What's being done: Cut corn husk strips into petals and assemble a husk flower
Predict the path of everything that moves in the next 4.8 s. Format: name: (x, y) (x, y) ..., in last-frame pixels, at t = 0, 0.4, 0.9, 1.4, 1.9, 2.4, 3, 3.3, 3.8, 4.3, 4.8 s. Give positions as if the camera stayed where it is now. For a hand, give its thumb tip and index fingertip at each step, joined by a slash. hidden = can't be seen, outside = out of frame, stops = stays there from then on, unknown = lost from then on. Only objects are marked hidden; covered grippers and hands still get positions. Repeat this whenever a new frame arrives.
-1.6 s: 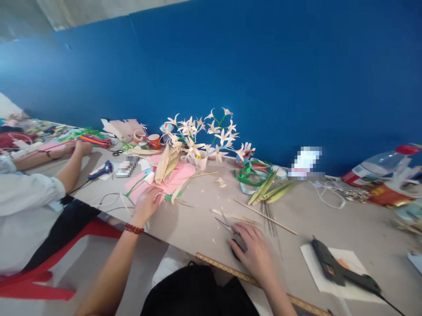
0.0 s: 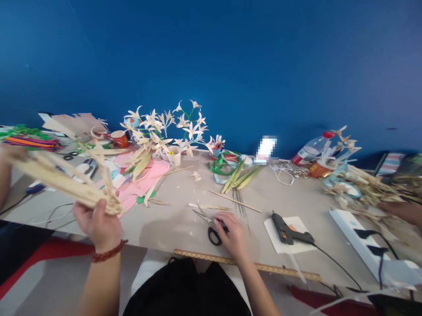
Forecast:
bundle of dried corn husks: (73, 183) (163, 204) (147, 181) stops
long narrow corn husk strip: (210, 207) (210, 207) (206, 202) (202, 221) (202, 234) (204, 233) (200, 234) (203, 236) (205, 247) (203, 249) (203, 250)
left hand: (107, 196)/(93, 187) (141, 214)/(143, 200) (168, 205)/(171, 200) (196, 204)/(195, 210) (198, 207)/(194, 215) (198, 206)/(197, 216) (195, 208)/(193, 218) (198, 208)/(198, 220) (205, 213)/(204, 225) stops
right hand: (218, 221)/(214, 218) (215, 221)/(212, 215) (216, 207)/(214, 210) (212, 223)/(214, 224) (221, 233)/(222, 231) (224, 229)/(224, 230) (224, 232)/(226, 232) (218, 230)/(224, 228) (212, 238)/(213, 238) (209, 236)/(213, 237) (209, 233)/(214, 238)

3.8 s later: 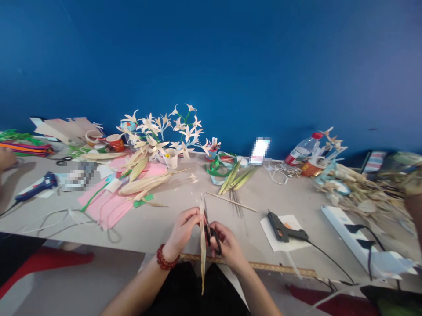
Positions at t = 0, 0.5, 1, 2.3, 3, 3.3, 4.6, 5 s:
black-handled scissors: (208, 228) (208, 229) (209, 230) (218, 218) (226, 220) (219, 232) (214, 237) (216, 238)
long narrow corn husk strip: (203, 248) (202, 250) (201, 251) (184, 228) (196, 203) (197, 199) (205, 195) (209, 197)
left hand: (202, 215)/(202, 226) (202, 216)/(201, 228) (203, 218)/(203, 229) (202, 224)/(196, 234) (209, 220)/(208, 227) (207, 216)/(205, 225) (210, 220)/(204, 227) (210, 222)/(205, 229)
right hand: (211, 239)/(212, 239) (207, 236)/(211, 238) (207, 234)/(212, 239) (210, 229)/(216, 222) (214, 223)/(222, 225) (213, 235)/(220, 238) (212, 243)/(220, 246) (213, 245)/(222, 248)

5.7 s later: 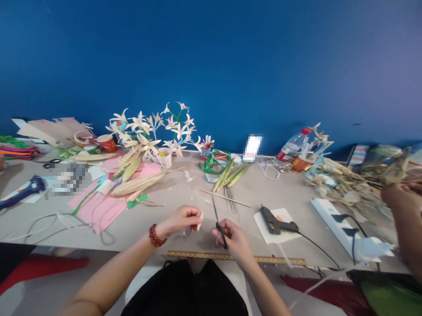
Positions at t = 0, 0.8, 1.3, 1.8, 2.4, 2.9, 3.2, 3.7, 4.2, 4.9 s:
black-handled scissors: (218, 226) (215, 206) (209, 224) (209, 227) (210, 229) (211, 230) (211, 229) (212, 211) (202, 225) (202, 227)
small corn husk petal: (200, 220) (203, 210) (196, 206) (196, 206) (196, 208) (196, 208) (196, 209) (201, 214) (194, 210) (194, 210)
left hand: (204, 221)/(197, 225) (204, 211)/(202, 215) (199, 206)/(199, 209) (200, 207)/(198, 210) (199, 208)/(198, 211) (199, 208)/(198, 212) (200, 208)/(200, 212) (204, 214)/(200, 217) (197, 208)/(194, 214) (196, 208)/(194, 213)
right hand: (211, 229)/(220, 232) (206, 210)/(214, 210) (208, 230)/(213, 232) (206, 233)/(214, 234) (206, 235)/(216, 236) (207, 236)/(217, 237) (207, 236)/(218, 236) (201, 219)/(209, 215) (200, 233)/(206, 232) (198, 235)/(205, 234)

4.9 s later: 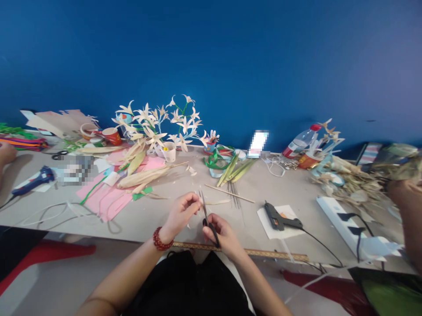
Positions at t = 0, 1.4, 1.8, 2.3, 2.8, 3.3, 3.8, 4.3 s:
black-handled scissors: (207, 220) (208, 220) (208, 220) (209, 221) (209, 223) (211, 223) (217, 203) (223, 203)
small corn husk petal: (199, 204) (200, 203) (200, 202) (200, 203) (199, 202) (199, 203) (205, 210) (204, 208)
left hand: (202, 202)/(199, 207) (202, 200)/(199, 207) (201, 201)/(199, 207) (202, 200)/(199, 206) (202, 200)/(198, 207) (201, 202)/(197, 209) (204, 215)/(202, 218) (206, 211)/(205, 214)
right hand: (203, 228)/(210, 228) (204, 227)/(211, 229) (204, 230)/(211, 230) (204, 229)/(211, 230) (205, 230)/(211, 232) (206, 227)/(215, 230) (205, 212)/(214, 205) (210, 206)/(218, 205)

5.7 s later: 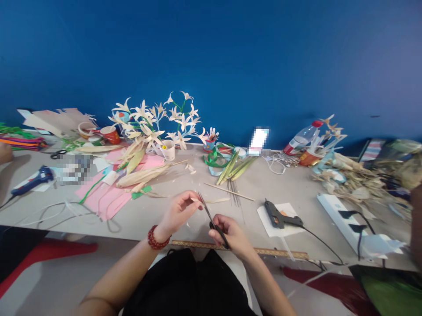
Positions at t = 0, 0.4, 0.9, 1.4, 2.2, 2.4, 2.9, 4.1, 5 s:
black-handled scissors: (212, 222) (216, 217) (213, 213) (205, 210) stops
small corn husk petal: (198, 203) (198, 202) (200, 204) (205, 207) (206, 206) (206, 202) (205, 197) (211, 206) (205, 206)
thin wooden stick: (229, 191) (229, 191) (229, 191) (229, 191) (229, 191) (227, 190) (206, 197) (208, 205) (218, 203)
left hand: (202, 202)/(200, 207) (199, 200)/(198, 205) (199, 203)/(201, 207) (204, 210)/(204, 213) (204, 208)/(204, 212) (203, 206)/(202, 209) (202, 201)/(201, 204) (206, 210)/(206, 213) (202, 211)/(205, 207)
right hand: (209, 230)/(218, 230) (210, 223)/(223, 225) (213, 221)/(218, 215) (208, 214)/(207, 211) (217, 200)/(213, 203) (227, 193)/(226, 192) (214, 197)/(212, 201) (208, 208)/(211, 225) (205, 209)/(210, 213)

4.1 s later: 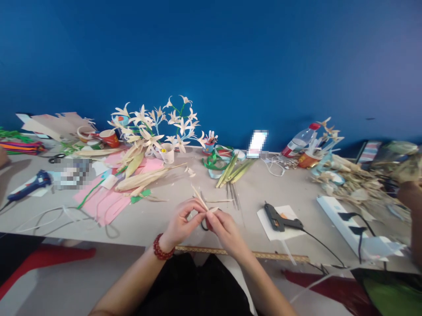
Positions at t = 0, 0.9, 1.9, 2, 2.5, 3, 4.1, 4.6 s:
small corn husk petal: (211, 211) (205, 210) (207, 211) (206, 211) (204, 210) (201, 212) (203, 208) hidden
thin wooden stick: (208, 210) (217, 207) (211, 215) (209, 215) (208, 216) (226, 204) (227, 214) (227, 214)
left hand: (206, 214)/(205, 217) (202, 215)/(205, 211) (204, 212)/(203, 215) (203, 213)/(203, 216) (199, 212)/(198, 214) (196, 211)/(194, 214) (200, 210)/(201, 214) (190, 209)/(193, 211)
right hand: (207, 212)/(211, 230) (205, 214)/(210, 217) (208, 211)/(215, 232) (206, 213)/(215, 236) (210, 211)/(216, 231) (225, 204)/(226, 219) (206, 212)/(205, 212) (214, 209)/(214, 213)

